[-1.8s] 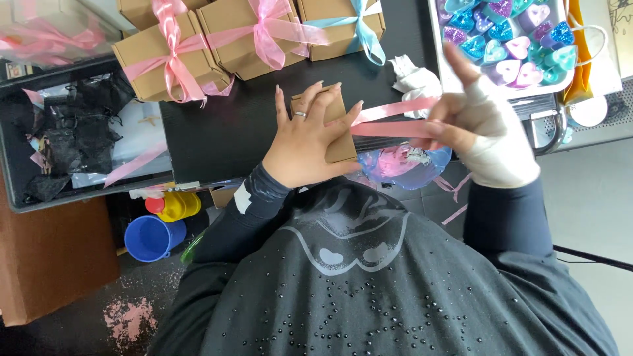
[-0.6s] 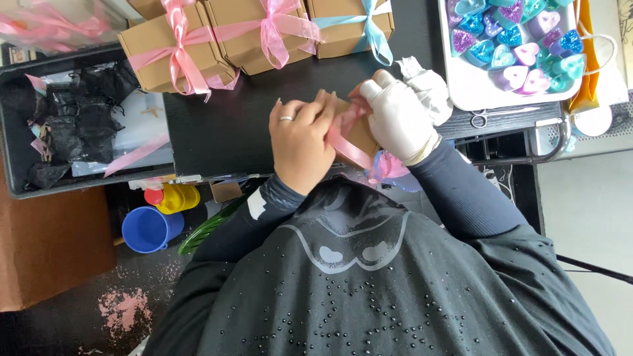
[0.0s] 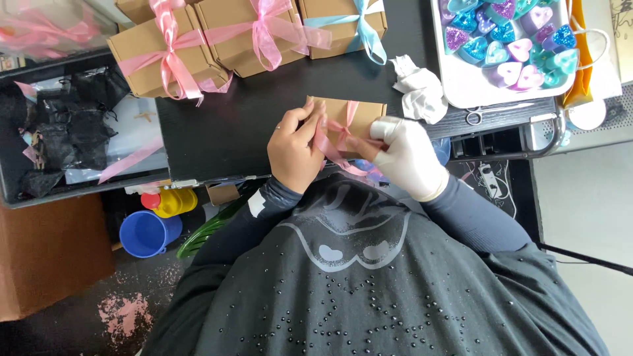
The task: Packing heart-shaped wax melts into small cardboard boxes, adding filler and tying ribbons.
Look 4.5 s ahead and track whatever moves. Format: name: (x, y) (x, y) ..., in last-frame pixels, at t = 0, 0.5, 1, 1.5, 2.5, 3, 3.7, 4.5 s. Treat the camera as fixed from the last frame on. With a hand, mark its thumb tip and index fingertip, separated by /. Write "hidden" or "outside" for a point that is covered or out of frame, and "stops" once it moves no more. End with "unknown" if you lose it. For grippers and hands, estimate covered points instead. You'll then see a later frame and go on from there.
small brown cardboard box: (346, 127) (353, 129) (342, 122) (376, 138) (329, 158) (324, 176) (330, 134) (337, 122)
pink satin ribbon: (338, 133) (349, 139) (343, 136) (369, 147) (337, 166) (330, 183) (336, 139) (347, 124)
left hand: (324, 120)/(324, 104) (327, 124)/(331, 102) (311, 118)/(312, 97) (289, 158)/(298, 156) (276, 156)/(325, 125) (271, 166)/(325, 135) (324, 144)/(301, 108) (338, 128)/(303, 80)
right hand: (354, 143)/(376, 146) (382, 140)/(393, 153) (374, 135)/(392, 143) (421, 135)/(442, 142) (393, 147)/(383, 151) (382, 167)/(369, 168) (381, 132)/(394, 142) (367, 117)/(369, 128)

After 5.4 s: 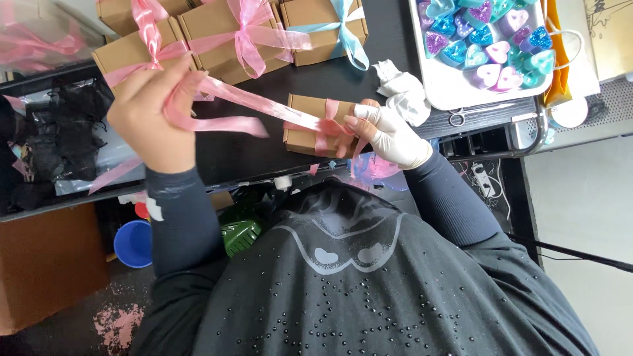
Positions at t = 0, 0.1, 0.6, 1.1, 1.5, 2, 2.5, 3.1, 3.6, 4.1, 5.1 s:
small brown cardboard box: (319, 127) (319, 129) (321, 131) (330, 132) (330, 132) (333, 131) (325, 121) (324, 129) (323, 128) (334, 135) (327, 133)
pink satin ribbon: (277, 111) (275, 119) (315, 130) (329, 123) (336, 124) (333, 123) (335, 121) (327, 137) (324, 137) (328, 143) (317, 138)
left hand: (200, 79)/(186, 60) (199, 92)/(184, 69) (274, 142)/(265, 123) (326, 129)/(322, 119) (336, 137)/(327, 130) (332, 131)/(328, 131) (321, 121)/(317, 119) (320, 124)/(307, 103) (310, 161)/(300, 163) (294, 166)/(286, 168) (301, 159)/(281, 160)
right hand: (352, 120)/(349, 134) (351, 121)/(350, 130) (354, 126)/(360, 126) (364, 124)/(358, 133) (365, 116)/(360, 127) (335, 154)/(342, 130) (414, 215)/(413, 202) (335, 151)/(350, 121) (341, 142)/(348, 122) (361, 146)/(341, 137) (324, 148)/(342, 150)

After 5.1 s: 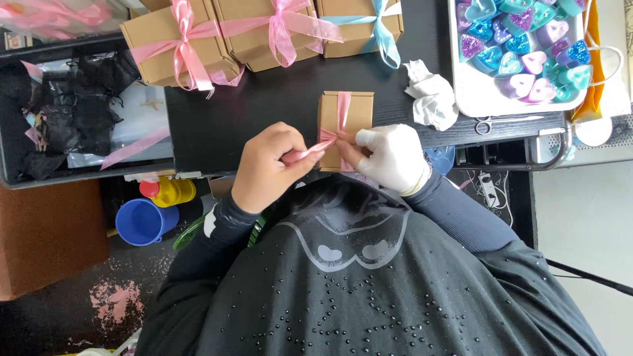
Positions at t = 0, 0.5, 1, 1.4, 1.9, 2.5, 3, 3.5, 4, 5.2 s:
left hand: (318, 155)/(298, 155) (334, 160)/(315, 164) (272, 139)/(309, 168) (297, 146)/(311, 159) (307, 193)/(299, 157) (295, 166)/(292, 163) (288, 182)/(289, 176) (293, 183)/(287, 180) (302, 187)/(310, 182) (328, 146)/(337, 135)
right hand: (341, 146)/(359, 149) (326, 148)/(347, 139) (328, 144)/(345, 137) (329, 143)/(346, 137) (329, 144)/(349, 141) (329, 145)/(344, 137) (331, 143)/(344, 135) (329, 144)/(344, 137) (329, 142)/(346, 138) (353, 143)/(349, 136)

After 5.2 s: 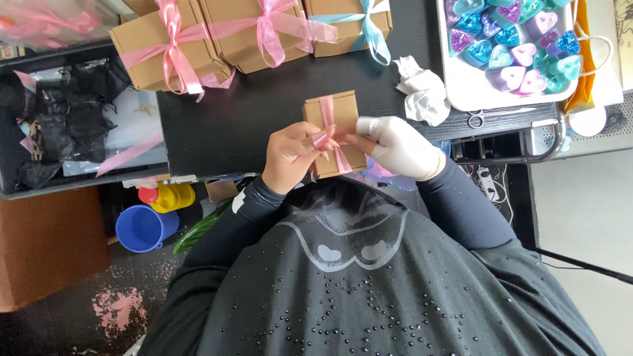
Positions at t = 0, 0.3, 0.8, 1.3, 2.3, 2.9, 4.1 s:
small brown cardboard box: (334, 133) (338, 135) (337, 127) (338, 120) (347, 135) (325, 128) (329, 136)
pink satin ribbon: (329, 139) (346, 140) (343, 147) (342, 133) (350, 145) (332, 139) (332, 144)
left hand: (325, 145)/(333, 134) (336, 151)/(337, 139) (350, 151)/(350, 128) (339, 132)/(346, 131) (348, 145)/(352, 112) (318, 139)/(310, 118) (294, 150)/(281, 133)
right hand: (350, 141)/(346, 135) (377, 121)/(372, 105) (343, 141)/(334, 118) (358, 158)/(362, 145) (354, 154)/(355, 130) (371, 123)/(375, 130) (389, 134)/(385, 126)

